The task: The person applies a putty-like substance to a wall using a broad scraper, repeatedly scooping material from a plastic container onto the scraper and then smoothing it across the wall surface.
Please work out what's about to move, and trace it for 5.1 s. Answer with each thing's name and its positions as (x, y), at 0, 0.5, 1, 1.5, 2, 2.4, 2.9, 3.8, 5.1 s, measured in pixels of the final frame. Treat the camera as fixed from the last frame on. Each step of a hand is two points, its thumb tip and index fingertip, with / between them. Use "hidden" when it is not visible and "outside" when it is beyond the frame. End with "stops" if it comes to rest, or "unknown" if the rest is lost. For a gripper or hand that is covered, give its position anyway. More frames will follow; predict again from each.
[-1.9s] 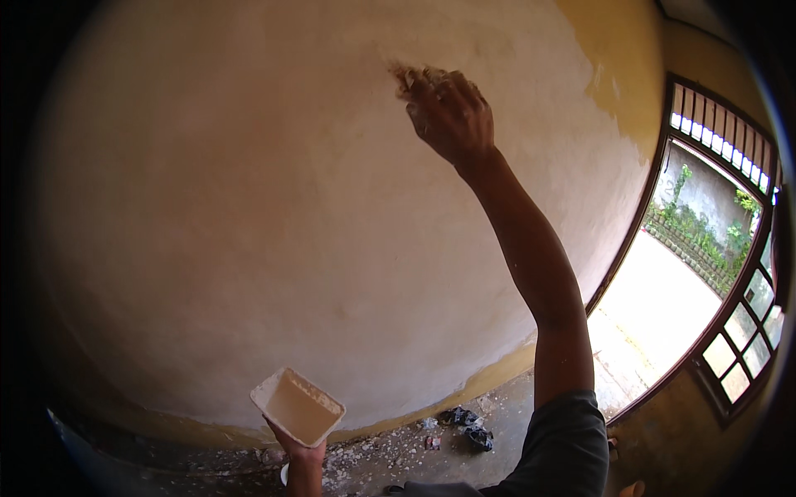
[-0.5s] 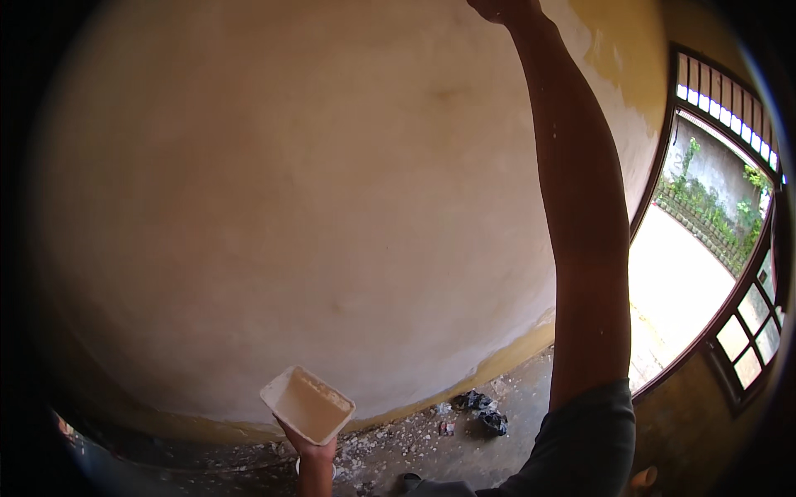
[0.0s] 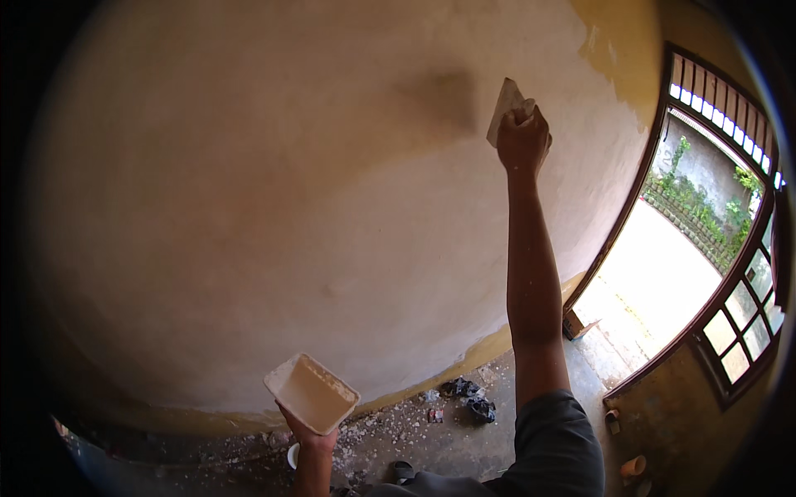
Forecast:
broad red putty scraper: (507, 112) (482, 44) (504, 71) (428, 18) (293, 7) (300, 381) (305, 393) (311, 393) (316, 404)
left hand: (279, 395)/(296, 377) (280, 392)/(295, 372) (282, 398)/(296, 376) (279, 404)/(291, 382) (278, 403)/(291, 380) (278, 401)/(299, 375) (275, 409)/(299, 383) (279, 406)/(305, 376) (280, 412)/(305, 382)
right hand: (510, 113)/(515, 110) (489, 59)/(486, 48) (516, 86)/(508, 69) (444, 32)/(430, 17) (305, 12)/outside (301, 369)/(298, 350) (306, 386)/(304, 374) (304, 389)/(304, 374) (306, 403)/(303, 373)

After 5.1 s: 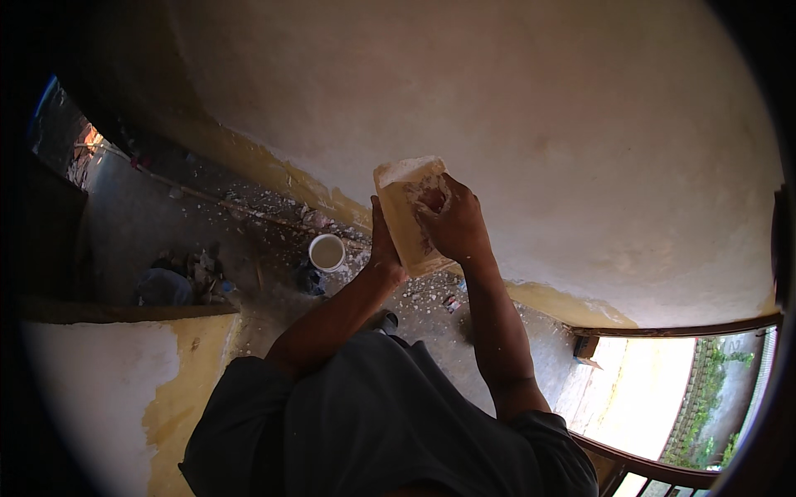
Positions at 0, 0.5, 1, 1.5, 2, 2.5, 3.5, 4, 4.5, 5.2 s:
rectangular plastic putty container: (412, 217) (409, 216) (420, 218) (425, 218) (428, 218) (423, 202) (384, 188) (373, 196) (365, 190) (361, 197)
broad red putty scraper: (424, 216) (417, 219) (437, 209) (450, 206) (445, 207) (483, 207) hidden hidden hidden hidden
left hand: (371, 197)/(422, 187) (370, 197)/(420, 187) (378, 193)/(424, 188) (387, 186)/(434, 183) (388, 193)/(429, 192) (380, 180)/(418, 171) (351, 177)/(377, 163) (362, 188)/(368, 166) (351, 203)/(350, 177) (363, 216)/(345, 185)
right hand: (419, 208)/(436, 178) (419, 213)/(429, 190) (432, 200)/(438, 192) (464, 194)/(474, 184) (437, 193)/(444, 185) (496, 201)/(489, 196) unknown

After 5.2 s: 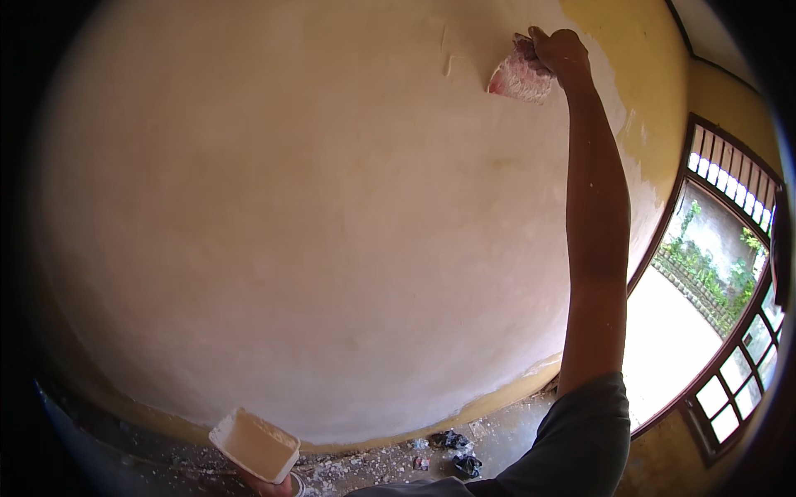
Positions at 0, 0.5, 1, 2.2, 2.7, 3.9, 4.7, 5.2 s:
broad red putty scraper: (520, 77) outside (538, 67) (565, 57) hidden outside (471, 44) (439, 110)
left hand: (261, 461)/(242, 439) (268, 464)/(243, 442) (279, 474)/(233, 453) unknown
right hand: (531, 28)/(537, 52) outside (534, 77)/(544, 71) (564, 48)/(576, 49) outside outside outside (477, 109)/(464, 104)

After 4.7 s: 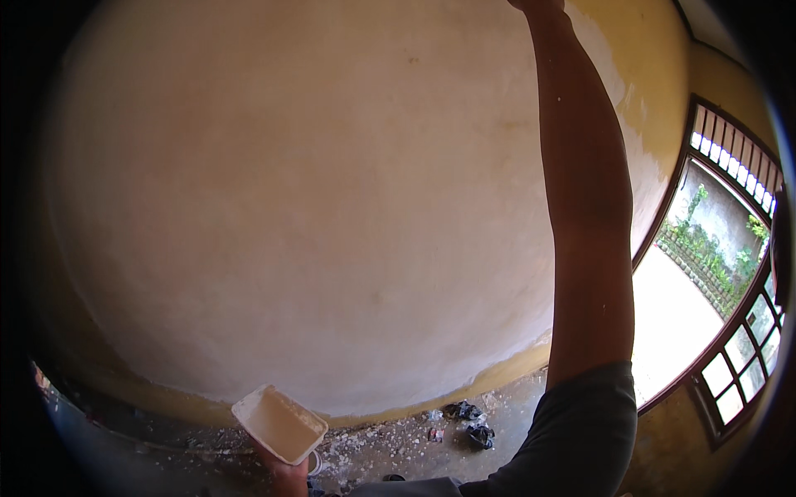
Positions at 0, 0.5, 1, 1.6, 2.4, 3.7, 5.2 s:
rectangular plastic putty container: (280, 425) (281, 425) (284, 426) (283, 424) (289, 422) (286, 424) (311, 419)
broad red putty scraper: (486, 31) (462, 85) (487, 25) outside outside (476, 60) (523, 50)
left hand: (249, 432)/(262, 411) (257, 439)/(262, 416) (265, 444)/(266, 422) (267, 437)/(267, 415) (282, 434)/(275, 413) (294, 439)/(274, 420) (281, 428)/(293, 410)
right hand: outside (493, 84)/(482, 80) outside outside (493, 8)/(488, 1) (500, 70)/(480, 58) (534, 63)/(523, 48)

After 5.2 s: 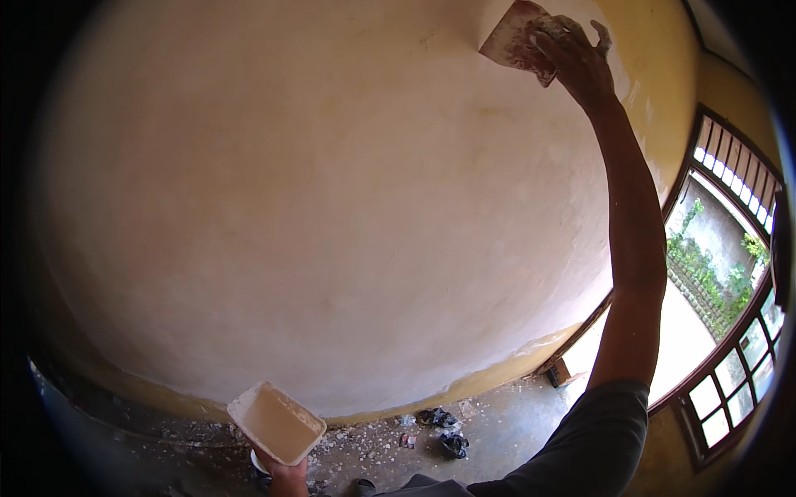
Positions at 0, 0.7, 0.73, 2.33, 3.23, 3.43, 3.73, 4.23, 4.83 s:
rectangular plastic putty container: (277, 424) (273, 423) (279, 421) (285, 386) (298, 377) (279, 396) (250, 412) (260, 404) (250, 410)
broad red putty scraper: (520, 40) outside outside (287, 377) (505, 251) (562, 135) (558, 65) (601, 58) (579, 73)
left hand: (246, 432)/(259, 414) (254, 435)/(266, 415) (256, 435)/(267, 414) (257, 372)/(288, 363) (270, 363)/(289, 351) (253, 387)/(271, 377) (231, 405)/(244, 389) (237, 414)/(245, 395) (231, 404)/(250, 388)
right hand: (531, 54)/(521, 36) outside outside (283, 376)/(291, 365) (520, 257)/(518, 253) (573, 130)/(569, 133) (549, 42)/(558, 44) (617, 54)/(609, 50) (594, 47)/(590, 49)

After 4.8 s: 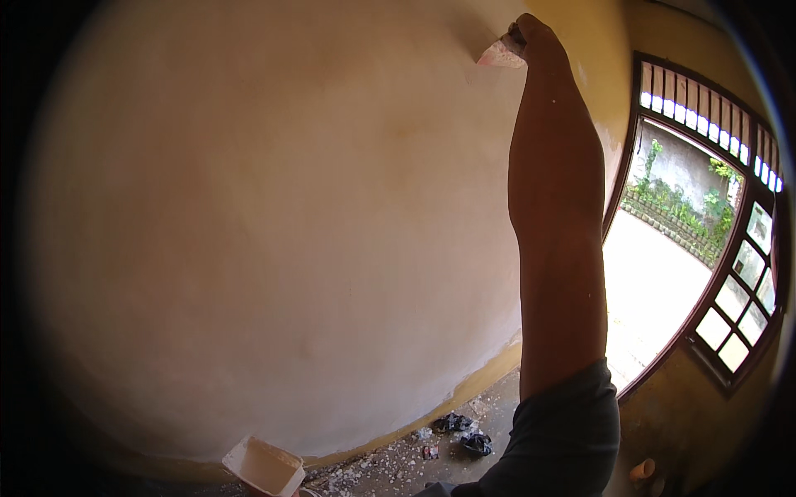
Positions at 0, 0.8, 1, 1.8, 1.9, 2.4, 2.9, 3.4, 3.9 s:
rectangular plastic putty container: (264, 467) (278, 462) (275, 466) (300, 460) (308, 460) (315, 458) (323, 456) (313, 460) (311, 462)
broad red putty scraper: (502, 53) (483, 156) (472, 26) (480, 113) (466, 194) (468, 226) (468, 257) (431, 207) (485, 170)
left hand: (244, 465)/(257, 447) (251, 461)/(263, 444) (253, 463)/(265, 445) (277, 466)/(287, 448) (282, 465)/(292, 447) (301, 468)/(302, 451) (331, 468)/(286, 448) (287, 466)/(299, 449) (287, 466)/(303, 450)
right hand: (513, 22)/(508, 25) (500, 176)/(494, 156) (498, 38)/(496, 26) (488, 141)/(482, 120) (468, 218)/(470, 203) (519, 13)/outside (475, 275)/(476, 260) (429, 235)/(430, 218) (483, 173)/(491, 169)

